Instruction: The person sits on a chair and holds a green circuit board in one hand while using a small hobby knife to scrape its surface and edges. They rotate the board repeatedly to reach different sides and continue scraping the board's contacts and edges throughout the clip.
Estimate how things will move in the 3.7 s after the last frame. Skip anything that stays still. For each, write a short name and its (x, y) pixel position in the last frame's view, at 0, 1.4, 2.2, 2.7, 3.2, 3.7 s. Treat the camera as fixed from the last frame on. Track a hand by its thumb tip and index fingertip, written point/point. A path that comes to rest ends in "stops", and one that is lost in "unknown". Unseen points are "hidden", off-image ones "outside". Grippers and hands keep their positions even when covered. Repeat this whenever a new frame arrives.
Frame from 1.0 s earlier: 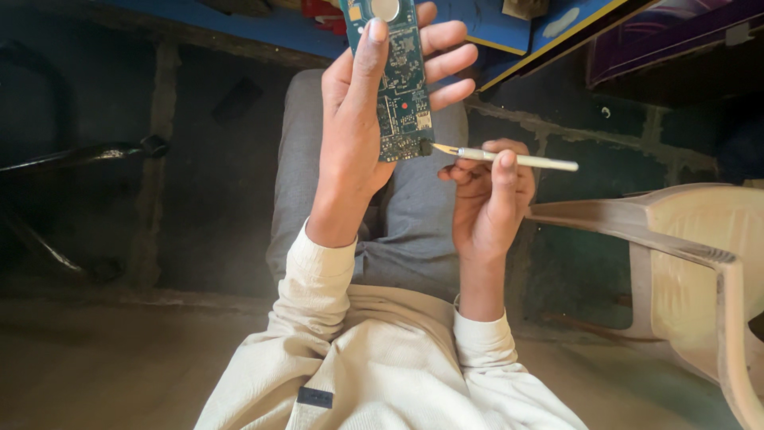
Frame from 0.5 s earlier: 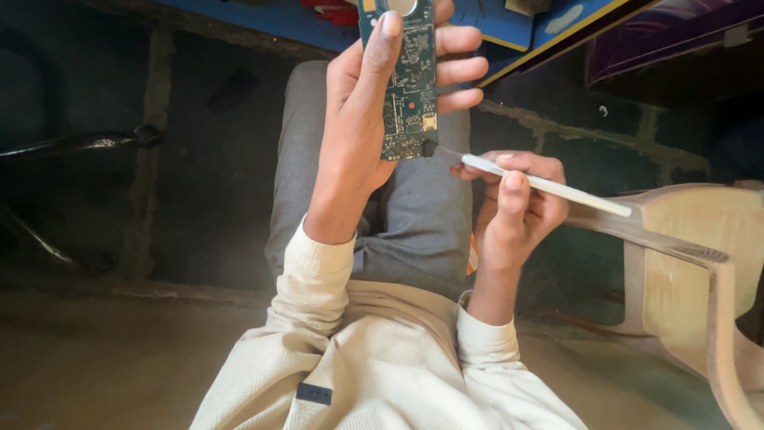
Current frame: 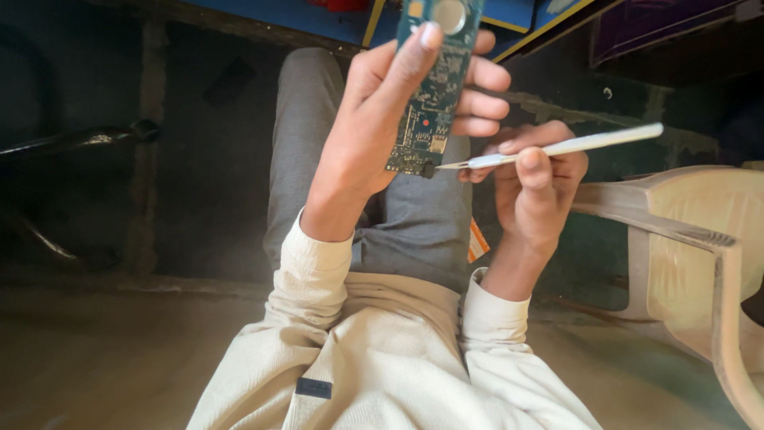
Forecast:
green circuit board: (439, 78) (429, 107) (423, 92) (415, 84) (400, 76) (363, 81)
silver hobby knife: (552, 148) (543, 106) (485, 123) (457, 215) (435, 211) (421, 214)
left hand: (417, 35)/(474, 45) (423, 83)/(463, 80) (403, 55)/(445, 34) (394, 63)/(446, 60) (366, 74)/(406, 26) (278, 109)/(382, 64)
right hand: (530, 154)/(509, 153) (509, 123)/(488, 142) (509, 103)/(478, 127) (444, 183)/(466, 169) (426, 174)/(430, 151) (412, 177)/(414, 157)

